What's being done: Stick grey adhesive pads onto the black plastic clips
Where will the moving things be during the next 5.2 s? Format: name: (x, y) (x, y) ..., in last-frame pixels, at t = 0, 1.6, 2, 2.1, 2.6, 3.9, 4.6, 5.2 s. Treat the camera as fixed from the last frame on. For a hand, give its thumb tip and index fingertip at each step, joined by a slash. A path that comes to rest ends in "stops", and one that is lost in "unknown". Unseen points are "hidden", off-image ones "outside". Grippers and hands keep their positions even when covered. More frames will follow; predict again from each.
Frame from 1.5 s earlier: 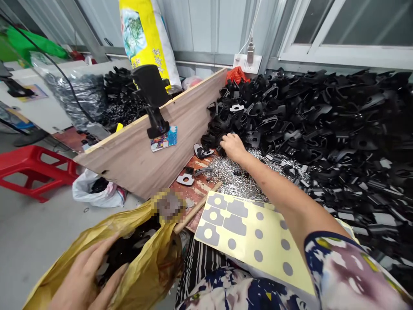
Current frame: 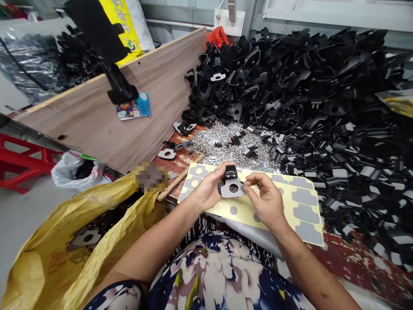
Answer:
black plastic clip: (230, 178) (217, 179) hidden hidden hidden hidden hidden hidden
black plastic clip: hidden hidden hidden hidden (293, 105) (197, 175) (214, 179) (225, 181)
grey adhesive pad: (232, 189) (224, 185) hidden hidden hidden hidden hidden hidden
left hand: (227, 166)/(234, 166) (229, 177)/(215, 169) unknown
right hand: (245, 185)/(246, 180) (236, 182)/(243, 166) (223, 200)/(218, 201) (256, 155)/(250, 157) (293, 105)/(288, 99) (228, 188)/(222, 181) (239, 184)/(241, 177) (237, 185)/(238, 181)

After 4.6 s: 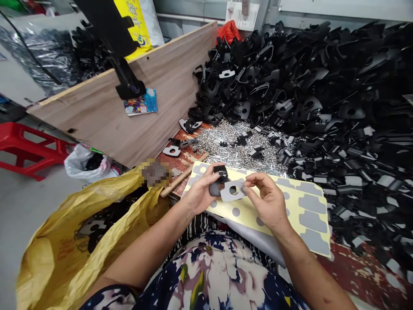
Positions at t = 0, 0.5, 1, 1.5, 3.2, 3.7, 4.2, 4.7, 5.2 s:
black plastic clip: (218, 179) (229, 182) (227, 182) (225, 180) hidden hidden hidden hidden hidden
black plastic clip: hidden hidden hidden hidden (316, 110) (206, 187) (214, 170) (240, 178) (242, 187)
grey adhesive pad: hidden hidden hidden hidden hidden hidden hidden (226, 203) (250, 198)
left hand: (221, 175)/(222, 166) (226, 170)/(232, 170) (224, 171)/(230, 171) (233, 187)/(225, 171) (164, 196)/(162, 181) (210, 189)/(207, 170) (220, 178)/(219, 159) (246, 182)/(245, 170) (245, 177)/(247, 174)
right hand: (243, 186)/(246, 179) (241, 187)/(243, 183) (238, 186)/(240, 183) (237, 190)/(239, 178) (312, 112)/(319, 102) unknown

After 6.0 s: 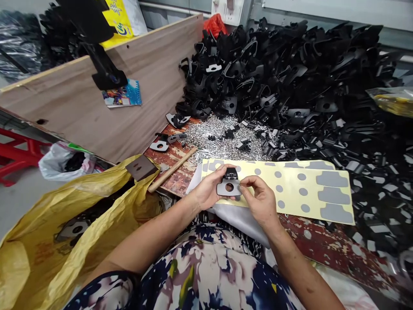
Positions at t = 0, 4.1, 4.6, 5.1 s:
black plastic clip: hidden hidden (195, 175) (197, 217)
yellow woven sack: (74, 232) (128, 212) (94, 234) (82, 229)
left hand: (227, 168)/(234, 168) (108, 237)/(102, 228) (73, 241)/(73, 230) (200, 229)/(212, 195)

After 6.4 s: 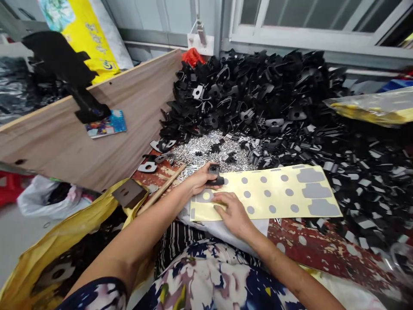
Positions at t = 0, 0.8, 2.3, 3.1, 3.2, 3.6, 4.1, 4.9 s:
black plastic clip: (215, 175) (214, 189) hidden hidden hidden hidden hidden hidden
black plastic clip: hidden hidden hidden (213, 192) (208, 194) (210, 209) (201, 208) (195, 190)
grey adhesive pad: (205, 196) (216, 197) hidden hidden hidden hidden hidden hidden
grey adhesive pad: hidden hidden (206, 183) (206, 183) (206, 183) (206, 183) (196, 192) (201, 198)
left hand: (221, 179)/(218, 167) (209, 177)/(216, 178) unknown
right hand: (217, 206)/(211, 204) (227, 192)/(229, 189) (255, 135)/(253, 134) (227, 197)/(217, 197) (225, 201)/(215, 200) (221, 187)/(212, 182) (206, 192)/(204, 174) (208, 189)/(211, 179)

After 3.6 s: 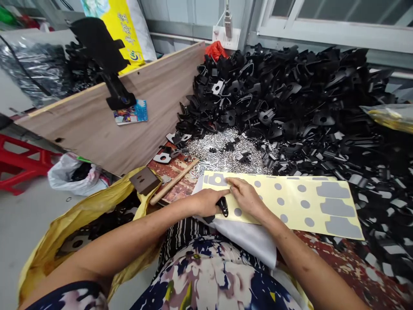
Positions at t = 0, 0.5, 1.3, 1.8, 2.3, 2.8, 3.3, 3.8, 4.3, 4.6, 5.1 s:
black plastic clip: (221, 207) (213, 204) (210, 186) (210, 186) (205, 186) (107, 205) hidden hidden hidden hidden hidden
black plastic clip: hidden hidden hidden hidden hidden hidden hidden (261, 129) (286, 166) (265, 199) (273, 197)
grey adhesive pad: (217, 180) (213, 188) (214, 194) (214, 193) (211, 198) hidden hidden hidden hidden hidden hidden
yellow sheet of grey pads: (280, 201) (280, 201) (280, 201) (280, 201) (280, 201) (274, 199) (230, 189) (221, 180) (216, 180) (222, 181) (222, 181)
left hand: (221, 210)/(231, 197) (216, 195)/(215, 182) (205, 176)/(211, 174) (206, 177)/(210, 173) (217, 188)/(205, 178) (132, 203)/(108, 173) (153, 195)/(154, 185) (231, 195)/(233, 192) (222, 184)/(225, 175) (272, 191)/(264, 180) (281, 204)/(282, 187)
right hand: (234, 186)/(225, 180) (225, 189)/(224, 171) (223, 186)/(226, 177) (223, 186)/(226, 177) (219, 194)/(214, 190) (235, 210)/(230, 198) (203, 201)/(203, 182) (255, 133)/(262, 121) (282, 167)/(286, 159) (268, 203)/(271, 192) (259, 224)/(253, 223)

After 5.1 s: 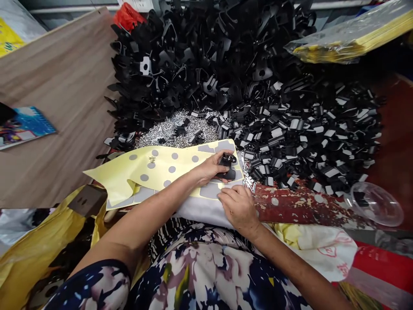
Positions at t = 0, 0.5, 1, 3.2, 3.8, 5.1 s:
black plastic clip: (226, 167) (219, 171) (215, 173) hidden hidden hidden
black plastic clip: hidden hidden hidden hidden (220, 155) (212, 164)
grey adhesive pad: hidden (228, 185) (218, 180) hidden hidden hidden
left hand: (232, 171)/(234, 154) (224, 162)/(226, 155) (210, 160)/(218, 158) (107, 221)/(109, 205) (223, 150)/(219, 143) (209, 151)/(217, 151)
right hand: (220, 197)/(215, 197) (241, 181)/(245, 177) (230, 176)/(233, 175) (227, 97)/(225, 97) (225, 162)/(223, 160) (235, 170)/(233, 172)

